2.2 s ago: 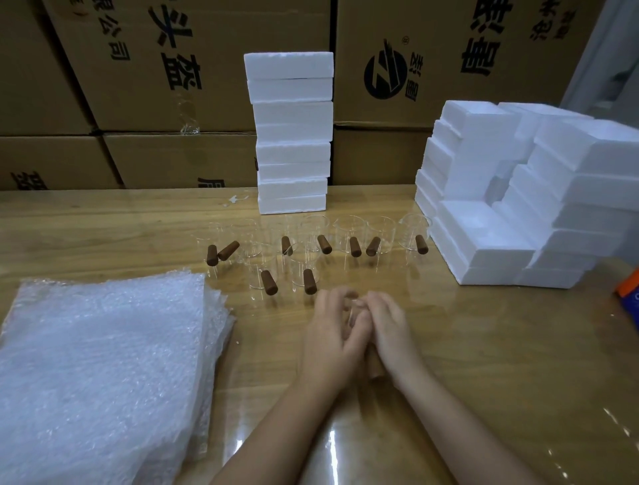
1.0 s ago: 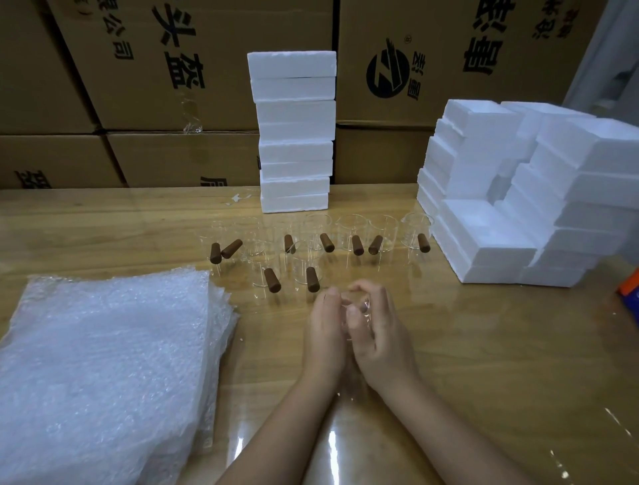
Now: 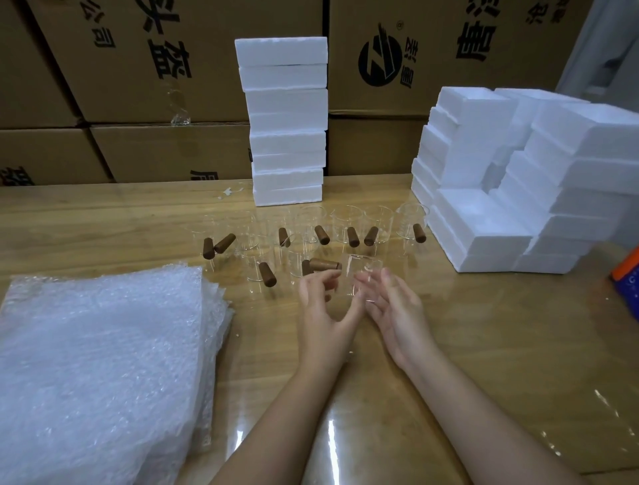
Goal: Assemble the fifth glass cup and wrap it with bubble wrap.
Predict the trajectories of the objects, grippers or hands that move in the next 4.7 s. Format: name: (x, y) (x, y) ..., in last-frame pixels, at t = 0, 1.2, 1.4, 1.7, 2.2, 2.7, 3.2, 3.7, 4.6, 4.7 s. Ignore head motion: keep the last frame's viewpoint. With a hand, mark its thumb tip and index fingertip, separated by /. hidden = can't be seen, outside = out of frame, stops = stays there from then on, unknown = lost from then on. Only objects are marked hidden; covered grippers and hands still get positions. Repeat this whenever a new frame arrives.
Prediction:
glass cup with wooden handle: (361, 278) (347, 265) (341, 265) (333, 270) (338, 278) (334, 275) (325, 280) (334, 298) (366, 308) (372, 303)
left hand: (364, 294)/(345, 272) (343, 283)/(327, 267) (338, 281)/(325, 264) (343, 279)/(328, 263) (321, 272)/(349, 268) (309, 267)/(337, 266) (300, 271)/(331, 271) (310, 276)/(341, 301) (308, 256)/(304, 266) (256, 254)/(248, 251)
right hand: (383, 271)/(367, 271) (361, 286)/(365, 268) (351, 288)/(361, 271) (355, 285)/(356, 267) (347, 290)/(342, 268) (337, 304)/(356, 247) (347, 295)/(344, 262) (343, 302)/(333, 267) (396, 275)/(406, 304) (405, 273)/(414, 303)

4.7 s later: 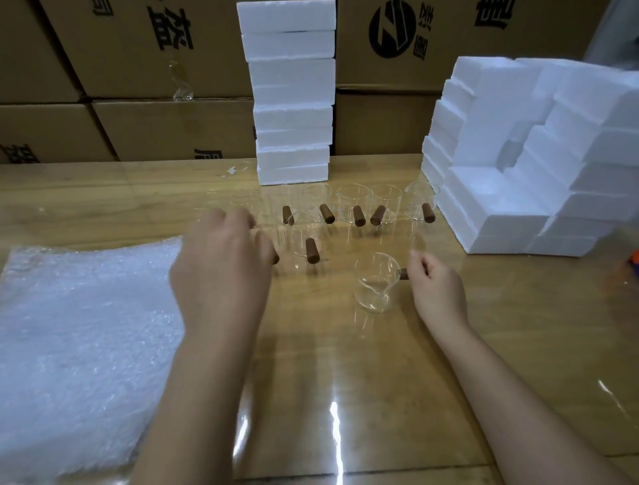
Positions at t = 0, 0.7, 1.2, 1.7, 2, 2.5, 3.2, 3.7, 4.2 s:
glass cup with wooden handle: (376, 282) (385, 279) (384, 276) (383, 273) stops
bubble wrap pouch: (90, 345) (88, 309) (287, 279) (349, 234) (374, 216) (339, 245) (329, 235) (338, 242) (308, 236)
left hand: (256, 227)/(248, 224) (161, 289)/(161, 301) (248, 266)/(294, 293) (304, 171)/(306, 163) (291, 138)/(301, 122) (322, 137)/(347, 202) (335, 174)/(346, 192) (330, 170)/(317, 187) (251, 178)/(270, 168)
right hand: (411, 252)/(421, 283) (425, 255)/(421, 271) (321, 305)/(297, 202) (389, 165)/(392, 176) (400, 164)/(392, 171) (388, 163)/(358, 182) (337, 174)/(329, 141) (356, 172)/(345, 146) (418, 195)/(406, 191)

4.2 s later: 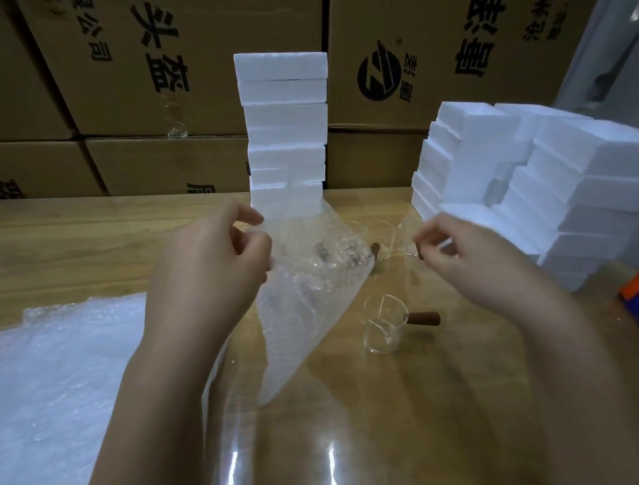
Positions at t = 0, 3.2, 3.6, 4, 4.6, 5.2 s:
glass cup with wooden handle: (385, 324) (313, 291) (319, 290) (326, 289) (361, 271) (311, 262)
bubble wrap pouch: (305, 280) (355, 275) (360, 304) (366, 340) (387, 326) (311, 266)
left hand: (251, 233)/(270, 222) (288, 203)/(310, 212) unknown

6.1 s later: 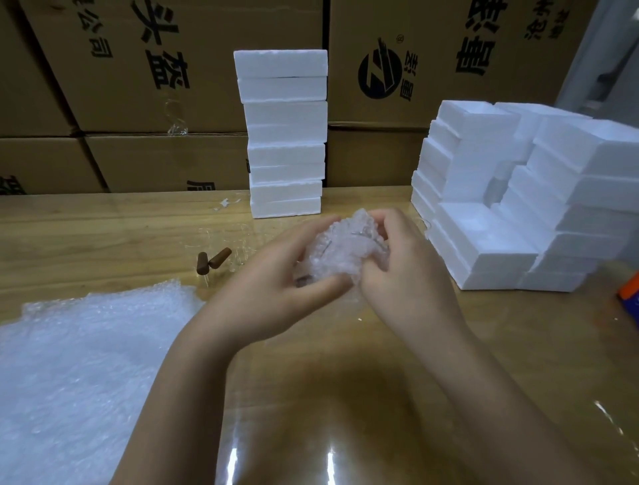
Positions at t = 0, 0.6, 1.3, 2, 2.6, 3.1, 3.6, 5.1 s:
glass cup with wooden handle: (342, 260) (340, 251) (326, 245) (354, 252) (349, 236) (341, 236) (356, 239) (374, 304)
bubble wrap pouch: (342, 258) (340, 247) (326, 243) (354, 250) (349, 231) (341, 233) (356, 237) (374, 308)
left hand: (365, 281)/(351, 213) (318, 255)/(325, 212) (298, 232)/(311, 199) (347, 264)/(352, 189) (342, 238)/(337, 218) (309, 248)/(325, 228) (326, 254)/(328, 234) (401, 320)/(387, 255)
right hand: (359, 249)/(356, 220) (329, 256)/(347, 209) (321, 253)/(342, 188) (360, 262)/(346, 219) (350, 240)/(354, 229) (353, 252)/(355, 221) (364, 255)/(354, 204) (363, 278)/(324, 237)

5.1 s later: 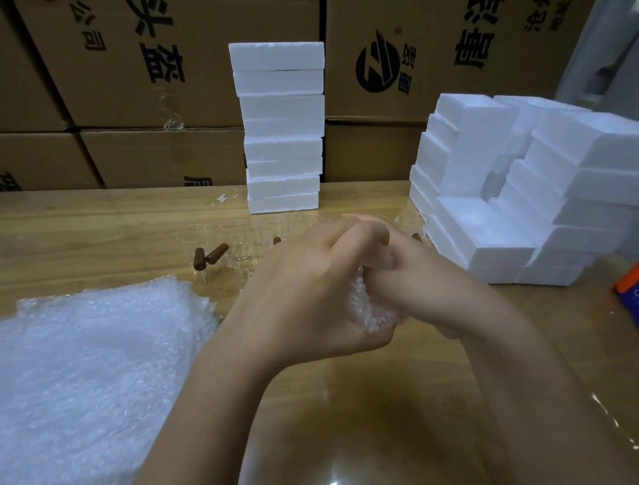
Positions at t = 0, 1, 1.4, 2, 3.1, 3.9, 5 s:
glass cup with wooden handle: (369, 298) (340, 293) (362, 317) (346, 304) (348, 305) (325, 312) (321, 356)
bubble wrap pouch: (369, 302) (338, 295) (362, 319) (348, 306) (348, 305) (330, 312) (321, 356)
left hand: (396, 314)/(382, 249) (390, 331)/(375, 260) (398, 351)/(380, 280) (386, 337)/(373, 274) (373, 336)/(354, 278) (366, 315)/(332, 285) (320, 381)/(308, 361)
right hand: (358, 272)/(320, 232) (315, 308)/(304, 289) (351, 293)/(315, 286) (331, 279)/(322, 284) (343, 330)/(321, 323) (359, 301)/(341, 287) (337, 356)/(320, 342)

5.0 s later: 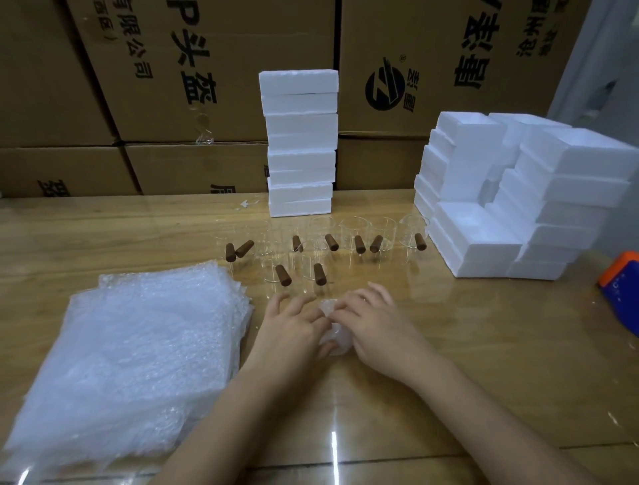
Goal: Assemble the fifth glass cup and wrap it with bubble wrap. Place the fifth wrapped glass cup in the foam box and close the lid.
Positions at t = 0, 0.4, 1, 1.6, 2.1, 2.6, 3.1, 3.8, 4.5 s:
glass cup with wooden handle: (335, 328) (336, 330) (333, 327) (334, 322) (339, 323) (325, 315) (290, 303) (295, 309) (318, 309)
bubble wrap pouch: (335, 328) (336, 330) (333, 327) (334, 322) (346, 322) (331, 313) (296, 301) (305, 308) (324, 306)
white foam box: (475, 232) (475, 232) (475, 232) (475, 232) (470, 226) (469, 210) (367, 276) (365, 301) (359, 326)
left hand: (334, 348)/(324, 332) (338, 334)/(324, 331) (324, 348)/(316, 326) (351, 343)/(309, 304) (354, 336)/(313, 295) (347, 333)/(304, 294) (320, 317)/(269, 285) (322, 332)/(265, 288) (335, 320)/(298, 287)
right hand: (349, 327)/(334, 318) (348, 333)/(332, 331) (361, 338)/(327, 327) (352, 343)/(323, 333) (465, 249)/(472, 228) (472, 243)/(478, 239) (415, 306)/(410, 311) (416, 307)/(409, 321) (396, 324)/(415, 345)

